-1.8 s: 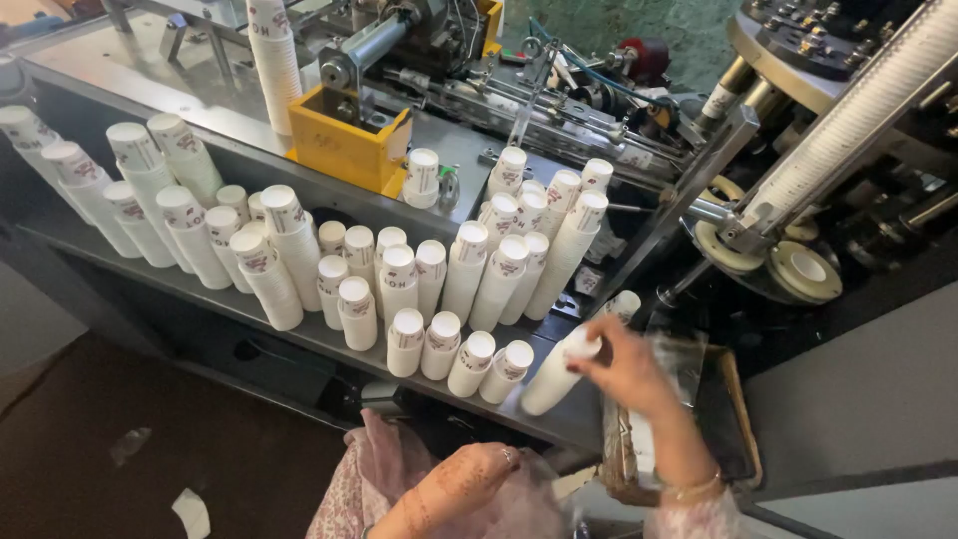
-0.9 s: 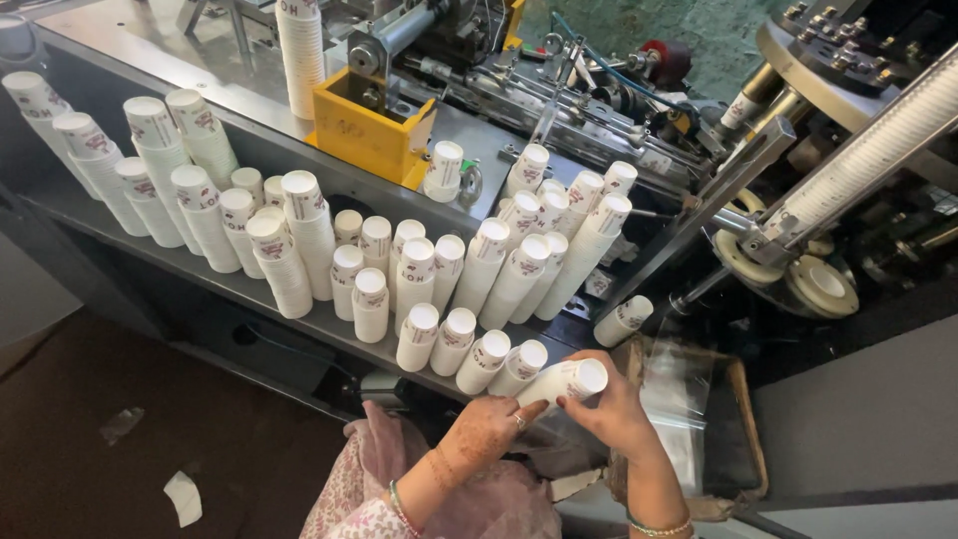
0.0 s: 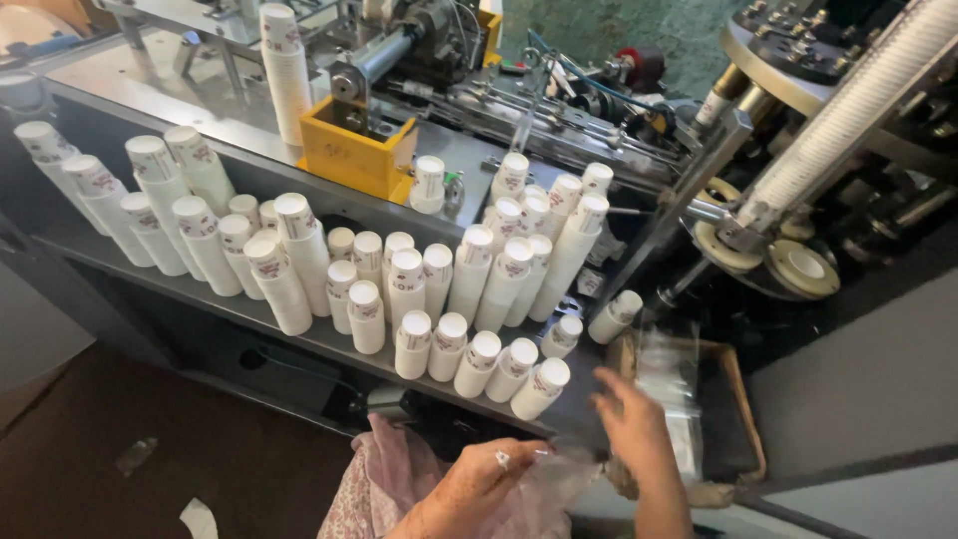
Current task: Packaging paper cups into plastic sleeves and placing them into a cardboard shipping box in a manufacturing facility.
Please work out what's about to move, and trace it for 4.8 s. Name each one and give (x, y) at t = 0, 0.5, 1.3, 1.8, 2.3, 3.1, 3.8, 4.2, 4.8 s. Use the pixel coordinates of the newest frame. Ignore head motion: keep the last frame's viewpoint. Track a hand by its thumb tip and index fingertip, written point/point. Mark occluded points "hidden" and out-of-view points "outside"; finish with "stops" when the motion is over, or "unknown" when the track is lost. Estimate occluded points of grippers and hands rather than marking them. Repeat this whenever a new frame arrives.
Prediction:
white paper cup stack: (540, 388) (540, 388) (528, 409) (538, 521) outside hidden hidden hidden hidden
clear plastic sleeve: (554, 479) (556, 485) (530, 419) (529, 493) outside hidden hidden hidden hidden
clear plastic sleeve: hidden hidden hidden hidden hidden (634, 387) (572, 468) (552, 485) (534, 405)
left hand: (531, 465)/(545, 450) (527, 448)/(534, 458) (493, 414)/(499, 413) (527, 433)/(530, 422) (575, 488)/(578, 486) (536, 426)/(542, 431) (570, 446)/(581, 431) (543, 445)/(536, 473) (493, 379)/(498, 377)
right hand: (593, 401)/(599, 371) (568, 443)/(565, 453) (542, 395)/(538, 382) (542, 464)/(533, 455) outside/(689, 532) (668, 397)/(655, 394) (566, 451)/(556, 437) (557, 451)/(560, 454) (516, 350)/(514, 350)

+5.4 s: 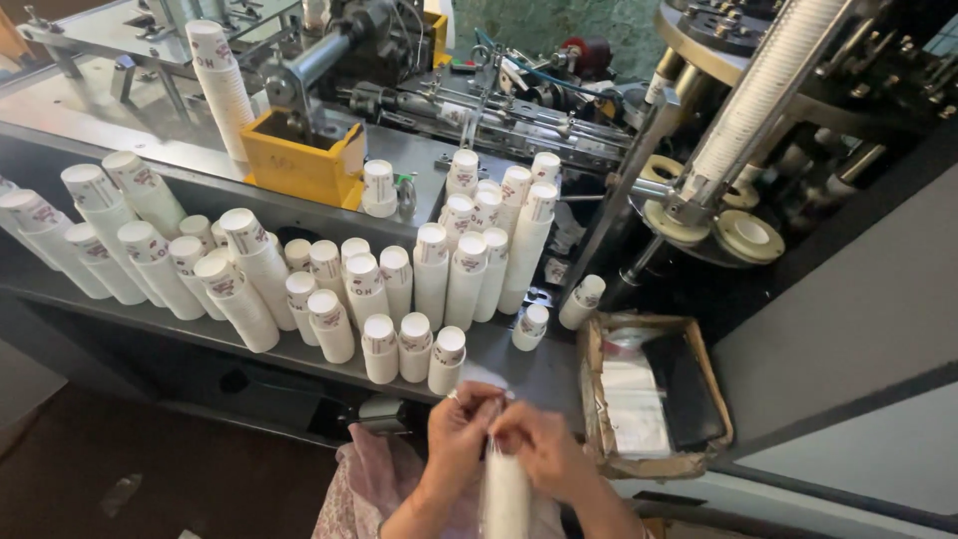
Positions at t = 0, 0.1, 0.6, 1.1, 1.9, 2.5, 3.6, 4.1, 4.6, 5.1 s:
white paper cup stack: (504, 494) (513, 499) (625, 520) hidden hidden hidden hidden hidden hidden hidden
short paper cup stack: (530, 326) (530, 326) (530, 326) (534, 335) (529, 374) (529, 374) (529, 374) (529, 374) (539, 354) (493, 387)
short paper cup stack: (581, 301) (581, 301) (581, 301) (587, 312) (562, 399) (585, 432) (572, 394) (547, 392) (547, 392) hidden
few nested paper cups: hidden hidden hidden hidden hidden hidden (508, 431) (482, 438) (486, 427) hidden
clear plastic sleeve: (503, 472) (512, 476) (623, 521) hidden hidden hidden hidden hidden hidden hidden
left hand: (490, 402)/(494, 394) (504, 419)/(508, 409) (554, 432)/(551, 441) (543, 344)/(529, 328) (519, 397)/(514, 394) (532, 434)/(536, 440) (488, 425)/(492, 430) (448, 434)/(454, 434) (452, 427)/(462, 426) (467, 430)/(471, 444)
right hand: (512, 426)/(503, 422) (511, 450)/(507, 449) (632, 532)/(631, 498) (586, 309)/(601, 298) (562, 403)/(565, 370) (600, 441)/(600, 411) (556, 421)/(565, 382) (507, 418)/(488, 390) (535, 384)/(528, 345) (493, 412)/(501, 385)

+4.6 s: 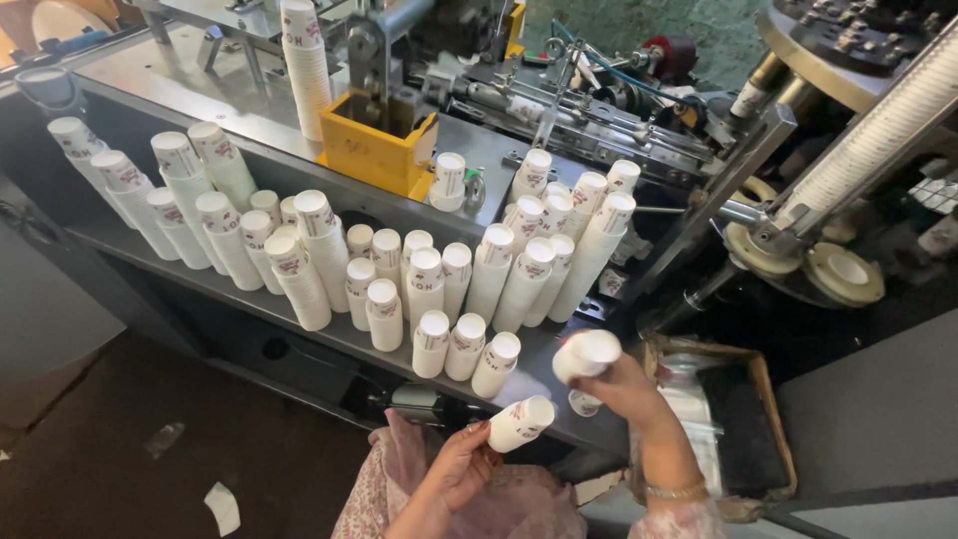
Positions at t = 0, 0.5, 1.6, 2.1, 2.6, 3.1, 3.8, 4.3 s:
short paper cup stack: (584, 356) (536, 391) (528, 386) (495, 362) stops
white paper cup stack: (524, 284) (524, 284) (524, 284) (524, 284) (514, 289) (584, 350) (550, 367) (551, 362)
few nested paper cups: hidden hidden hidden (582, 391) (590, 388) (600, 383) stops
left hand: (486, 422)/(496, 421) (498, 423)/(502, 437) (545, 399)/(549, 430) (491, 433)/(482, 448) (508, 447)/(509, 449) (530, 403)/(536, 403) (508, 397)/(506, 411) (518, 392)/(519, 410)
right hand: (576, 384)/(568, 343) (530, 410)/(537, 382) (551, 397)/(552, 359) (572, 404)/(587, 372) (513, 269)/(538, 236) (592, 347)/(605, 297) (541, 385)/(553, 360) (536, 387)/(545, 362)

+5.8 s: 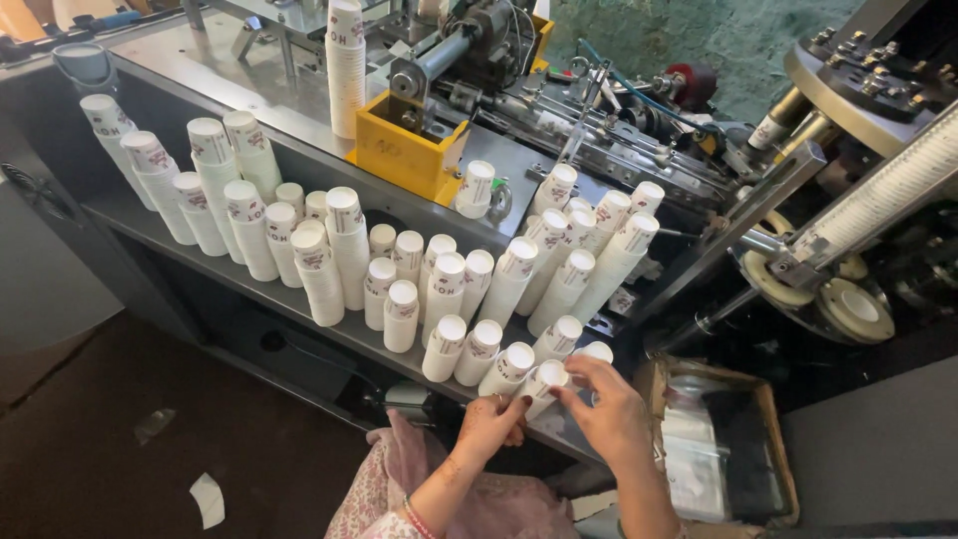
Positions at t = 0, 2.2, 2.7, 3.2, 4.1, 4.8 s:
white paper cup stack: (540, 388) (561, 355) stops
long paper cup stack: hidden outside (672, 377) (606, 400) (565, 380) (562, 380)
left hand: (527, 397)/(524, 422) (552, 429)/(548, 425) (489, 337)/(525, 332) (524, 442)/(505, 409) (509, 419)/(505, 419) (525, 408)/(526, 430)
right hand: (557, 386)/(569, 361) outside (636, 427)/(659, 387) (687, 405)/(688, 367) (545, 405)/(558, 385) (538, 403)/(549, 379)

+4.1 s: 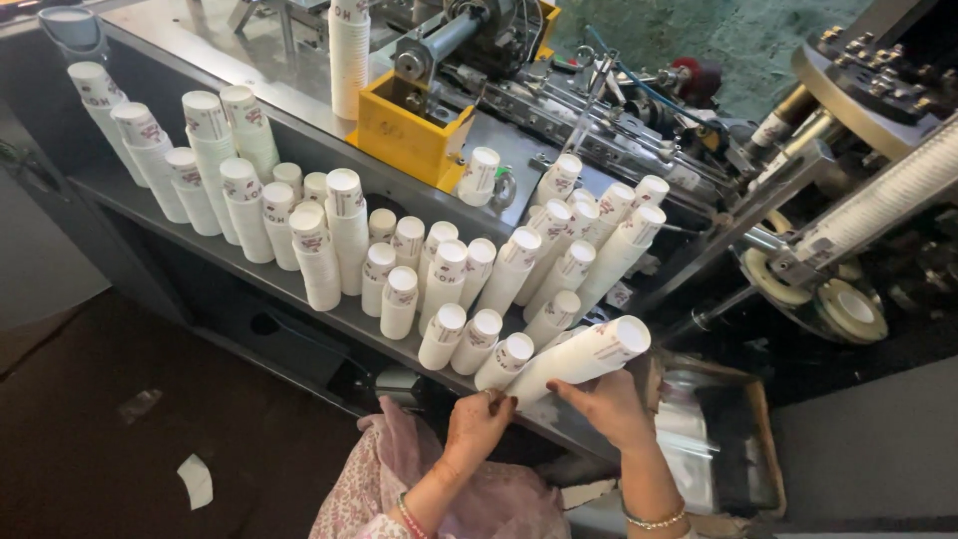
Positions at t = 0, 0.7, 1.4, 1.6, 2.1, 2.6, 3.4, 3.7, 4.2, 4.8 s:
long paper cup stack: (576, 361) (575, 361) (541, 366) stops
white paper cup stack: hidden hidden (568, 382) (571, 378) (589, 386) stops
clear plastic sleeve: hidden hidden hidden hidden hidden hidden (681, 367) (672, 437) (622, 482) (571, 494)
left hand: (512, 397)/(507, 397) (528, 387)/(528, 409) (513, 407)/(506, 421) (523, 400)/(514, 415) (552, 399)/(544, 423) (564, 420)/(556, 432) (599, 423)/(594, 424) (603, 388)/(610, 406) (576, 440)/(586, 436) (583, 482)/(574, 476)
right hand: (552, 385)/(564, 365) (546, 383)/(558, 359) (534, 411)/(552, 393) (543, 409)/(560, 387) (570, 394)/(587, 364) (608, 399)/(630, 380) (681, 401)/(675, 392) (696, 427)/(685, 419) (616, 444)/(601, 440) (569, 435)/(570, 439)

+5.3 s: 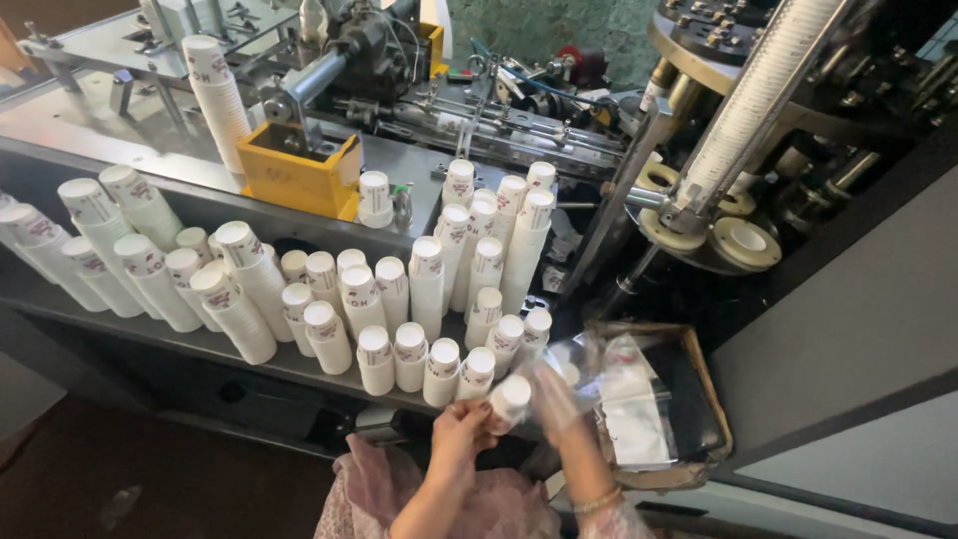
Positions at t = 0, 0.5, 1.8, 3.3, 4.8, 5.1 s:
white paper cup stack: (503, 343) (503, 343) (503, 343) (503, 343) (518, 507) (535, 509)
white paper cup stack: (506, 404) (530, 498) hidden hidden hidden hidden
clear plastic sleeve: (539, 392) (524, 479) hidden hidden hidden hidden
clear plastic sleeve: hidden hidden (636, 375) (515, 464) (516, 480) (533, 506)
left hand: (485, 404)/(487, 402) (512, 398)/(514, 391) (528, 432)/(532, 442) (508, 427)/(514, 425) (515, 426)/(522, 421) (560, 496)/(560, 478)
right hand: (523, 378)/(520, 377) (517, 423)/(516, 421) (650, 382)/(642, 376) (554, 440)/(548, 442) (526, 452)/(520, 446) (558, 507)/(570, 485)

